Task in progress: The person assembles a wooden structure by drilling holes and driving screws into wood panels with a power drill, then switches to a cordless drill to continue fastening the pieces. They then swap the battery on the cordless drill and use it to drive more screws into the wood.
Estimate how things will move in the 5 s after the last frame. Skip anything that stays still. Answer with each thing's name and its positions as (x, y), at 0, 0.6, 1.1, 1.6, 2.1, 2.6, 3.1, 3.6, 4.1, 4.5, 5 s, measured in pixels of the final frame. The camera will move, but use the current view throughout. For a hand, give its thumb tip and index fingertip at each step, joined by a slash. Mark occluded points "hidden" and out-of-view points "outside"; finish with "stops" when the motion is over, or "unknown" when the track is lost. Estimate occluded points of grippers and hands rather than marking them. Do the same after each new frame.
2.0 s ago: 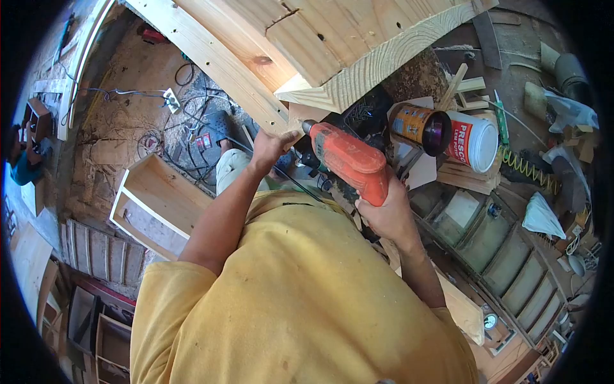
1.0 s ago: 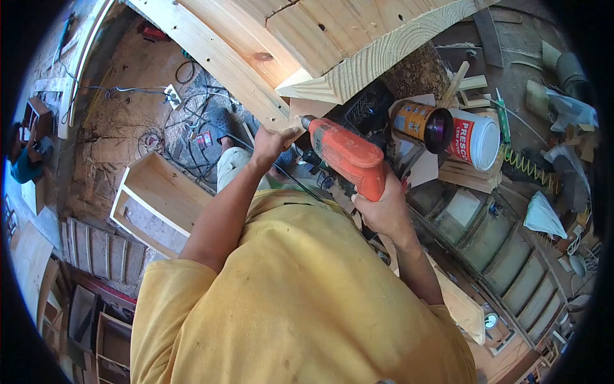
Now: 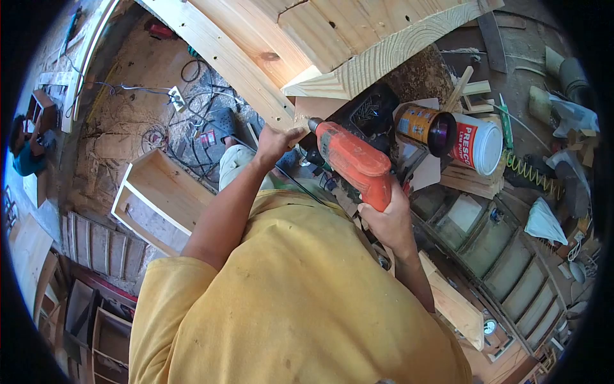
orange corded power drill: (354, 159) (365, 171) (372, 163) (382, 153) (374, 170) (374, 170) (377, 183) (365, 180) (363, 179) stops
left hand: (301, 128)/(296, 126) (302, 129)/(297, 126) (302, 130)/(296, 125) (304, 129)/(286, 121) (305, 130)/(298, 124) (305, 130)/(296, 123) (302, 149)/(304, 122) (295, 146)/(298, 117) (304, 139)/(296, 133) stops
right hand: (362, 206)/(372, 173) (369, 217)/(380, 188) (373, 207)/(385, 179) (383, 197)/(395, 169) (381, 215)/(390, 184) (377, 213)/(388, 185) (379, 220)/(392, 190) (371, 221)/(381, 190) stops

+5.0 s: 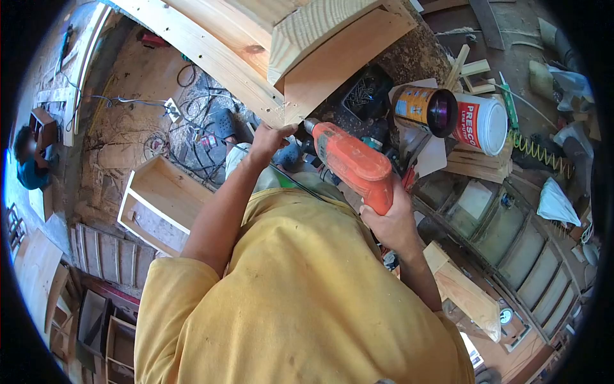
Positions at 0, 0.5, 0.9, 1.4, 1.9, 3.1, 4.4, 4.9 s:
orange corded power drill: (353, 161) (358, 160) (355, 159) (348, 156) (347, 153) (380, 133) (362, 96) (357, 96)
left hand: (295, 126)/(292, 122) (295, 125)/(292, 121) (297, 123)/(292, 120) (297, 123)/(291, 119) (297, 123)/(291, 120) (294, 129)/(284, 132) (295, 124)/(304, 95) (292, 125)/(303, 96)
right hand: (364, 206)/(375, 169) (367, 207)/(379, 171) (365, 205)/(376, 171) (363, 199)/(371, 160) (362, 195)/(369, 158) (384, 181)/(397, 151) (377, 136)/(380, 108) (370, 134)/(373, 103)

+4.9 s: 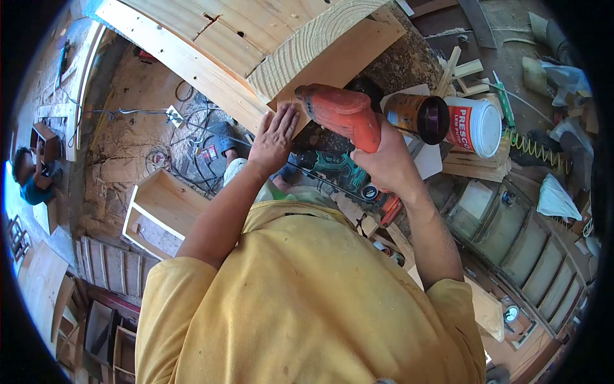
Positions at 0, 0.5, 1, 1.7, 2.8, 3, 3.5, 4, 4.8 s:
orange corded power drill: (343, 113) (410, 132) (438, 178) (433, 172) (428, 165) (430, 170) (438, 174) (440, 170) (459, 147)
left hand: (286, 141)/(295, 112) (294, 142)/(298, 113) (360, 74)/(355, 46) (357, 74)/(358, 48) (309, 130)/(307, 96) (321, 108)/(314, 74) (319, 110)/(313, 76) (320, 110)/(315, 79) (327, 104)/(332, 76)
right hand: (357, 150)/(359, 119) (407, 180)/(416, 153) (425, 222)/(437, 200) (422, 216)/(433, 194) (420, 206)/(428, 180) (420, 211)/(429, 188) (429, 212)/(438, 188) (431, 210)/(440, 186) (454, 182)/(457, 162)

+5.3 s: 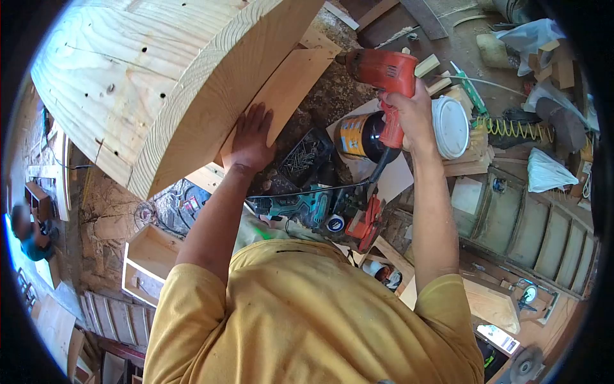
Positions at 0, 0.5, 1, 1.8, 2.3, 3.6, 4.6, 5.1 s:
orange corded power drill: (384, 75) (383, 68) (383, 54) (381, 52) (377, 54) (351, 46) (344, 45) (344, 49)
right hand: (386, 96)/(393, 78) (387, 90)/(392, 71) (388, 72)/(391, 57) (383, 70)/(386, 55) (378, 75)/(381, 59) (358, 69)/(357, 47) (348, 70)/(345, 54) (344, 69)/(342, 52)

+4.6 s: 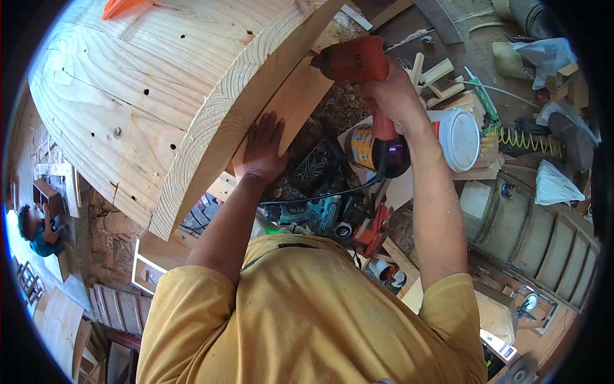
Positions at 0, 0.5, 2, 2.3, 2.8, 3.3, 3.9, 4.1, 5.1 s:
orange corded power drill: (358, 63) (358, 67) (355, 147) (349, 143) (346, 144) (362, 142) (325, 125) (320, 122) (312, 121)
right hand: (361, 90)/(359, 73) (357, 88)/(356, 69) (359, 183)/(372, 140) (356, 181)/(367, 138) (350, 181)/(364, 140) (367, 184)/(380, 140) (333, 164)/(342, 118) (330, 159)/(340, 110) (322, 156)/(326, 112)

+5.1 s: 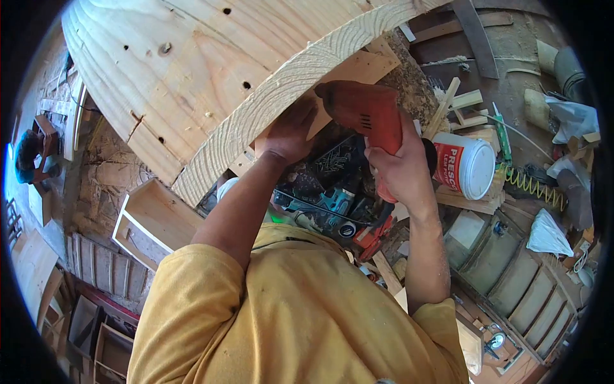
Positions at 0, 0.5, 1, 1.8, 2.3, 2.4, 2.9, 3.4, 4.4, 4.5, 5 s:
orange corded power drill: (366, 113) (421, 196) (266, 269) (158, 85) hidden hidden hidden hidden hidden hidden (160, 74)
teal cordless drill: (328, 204) (328, 204) (328, 204) (328, 204) (328, 204) (328, 204) (328, 204) (328, 204) (328, 204) (328, 204) (340, 233)
left hand: (311, 136)/(315, 106) (316, 159)/(319, 134) (259, 357)/(263, 271) (161, 43)/(170, 49) (154, 33)/(160, 37) (141, 49)/(147, 51) (183, 229)/(182, 233) (201, 213)/(200, 212) (213, 194)/(211, 191) (212, 191)/(211, 189) (167, 173)/(168, 171)
right hand: (367, 151)/(380, 108) (410, 246)/(433, 214) (296, 290)/(303, 260) (263, 217)/(274, 195) (341, 223)/(352, 214) (354, 216)/(363, 209) (421, 208)/(429, 206) (398, 235)/(400, 233) (324, 189)/(312, 189) (324, 190)/(316, 187) (351, 236)/(336, 229)

